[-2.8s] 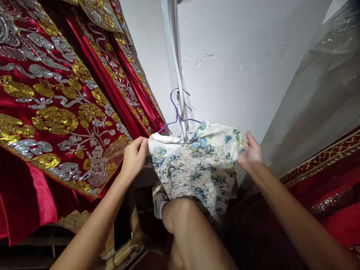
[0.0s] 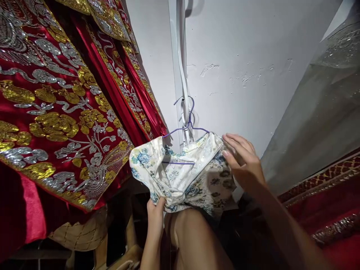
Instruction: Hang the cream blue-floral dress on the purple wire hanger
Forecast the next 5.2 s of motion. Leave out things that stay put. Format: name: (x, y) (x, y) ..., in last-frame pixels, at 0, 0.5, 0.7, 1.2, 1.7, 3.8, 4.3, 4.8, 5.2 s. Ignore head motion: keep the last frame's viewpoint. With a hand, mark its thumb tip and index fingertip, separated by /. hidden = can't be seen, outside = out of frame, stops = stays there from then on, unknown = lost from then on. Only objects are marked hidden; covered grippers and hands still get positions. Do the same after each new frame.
cream blue-floral dress: (186, 176) (171, 177) (170, 175) (191, 170) (184, 172) (207, 176) (216, 201) (209, 206) (186, 200)
left hand: (165, 198)/(165, 195) (162, 204)/(162, 205) (157, 204)/(151, 203) (198, 204)/(199, 202) (192, 203)/(194, 207) (210, 195)/(212, 203) (221, 204)/(225, 197) (190, 215)/(177, 220) (149, 189)/(150, 190)
right hand: (228, 156)/(222, 143) (177, 187)/(178, 198) (181, 192)/(180, 204) (198, 201)/(201, 216) (203, 138)/(206, 145) unknown

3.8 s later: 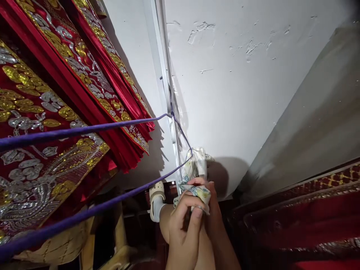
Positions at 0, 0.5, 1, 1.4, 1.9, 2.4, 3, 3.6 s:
cream blue-floral dress: (196, 180) (206, 214) (195, 225) (166, 217) (148, 215) (170, 210) (167, 201) (173, 204)
purple wire hanger: (169, 131) (169, 131) (169, 131) (169, 131) (181, 131) (179, 135) (186, 132) (189, 130)
left hand: (199, 206)/(202, 214) (212, 222)/(217, 212) (174, 230)/(158, 236) (112, 207)/(117, 206) (55, 173)/(71, 172) (114, 147)/(128, 142) (112, 169)/(115, 167) (107, 173)/(113, 170)

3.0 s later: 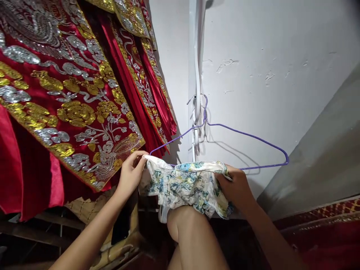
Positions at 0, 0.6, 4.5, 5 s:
cream blue-floral dress: (186, 187) (191, 189) (183, 171) (186, 165)
purple wire hanger: (205, 137) (209, 136) (190, 128) (190, 128)
left hand: (148, 156)/(149, 156) (149, 157)/(152, 156) (177, 192)/(173, 184) (173, 184)/(173, 182)
right hand: (216, 172)/(228, 180) (219, 171)/(231, 179) (175, 214)/(177, 191) (190, 174)/(189, 183)

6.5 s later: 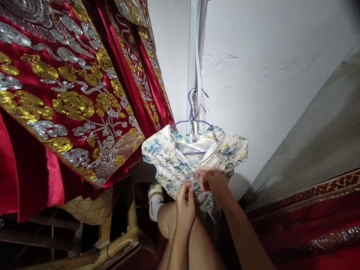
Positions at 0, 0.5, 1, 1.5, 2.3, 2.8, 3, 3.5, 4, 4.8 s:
cream blue-floral dress: (192, 164) (188, 164) (192, 164) (210, 157) (217, 197) (216, 200) (225, 189) (208, 180) (201, 168) (222, 175)
left hand: (193, 187)/(196, 189) (186, 184)/(188, 185) (180, 137)/(181, 140) unknown
right hand: (198, 170)/(197, 178) (194, 142)/(190, 148) (191, 150)/(193, 159) (192, 188)/(193, 198) (210, 168)/(204, 181) (239, 198)/(238, 204) (262, 166)/(269, 176) (225, 130)/(225, 130) (225, 130)/(220, 130) (227, 132)/(218, 129)

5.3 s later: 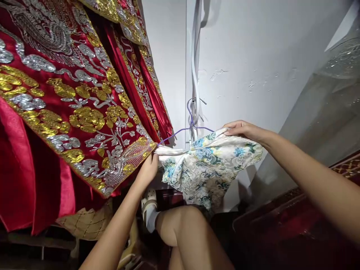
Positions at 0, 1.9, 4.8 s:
cream blue-floral dress: (208, 167) (239, 199) (187, 197)
purple wire hanger: (192, 132) (273, 125) hidden
left hand: (158, 152)/(160, 148) (198, 203)/(201, 191) unknown
right hand: (224, 135)/(217, 135) (296, 148)/(284, 153) (197, 194)/(203, 207)

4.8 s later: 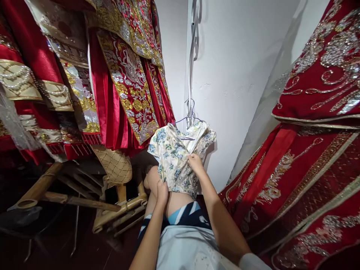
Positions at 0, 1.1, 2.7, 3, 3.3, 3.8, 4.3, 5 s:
cream blue-floral dress: (181, 156) (198, 152) (202, 157) (208, 176) (207, 180) (207, 177) (210, 165) (198, 161)
right hand: (187, 155)/(190, 161) (196, 159)/(197, 165) (195, 166)/(197, 170) unknown

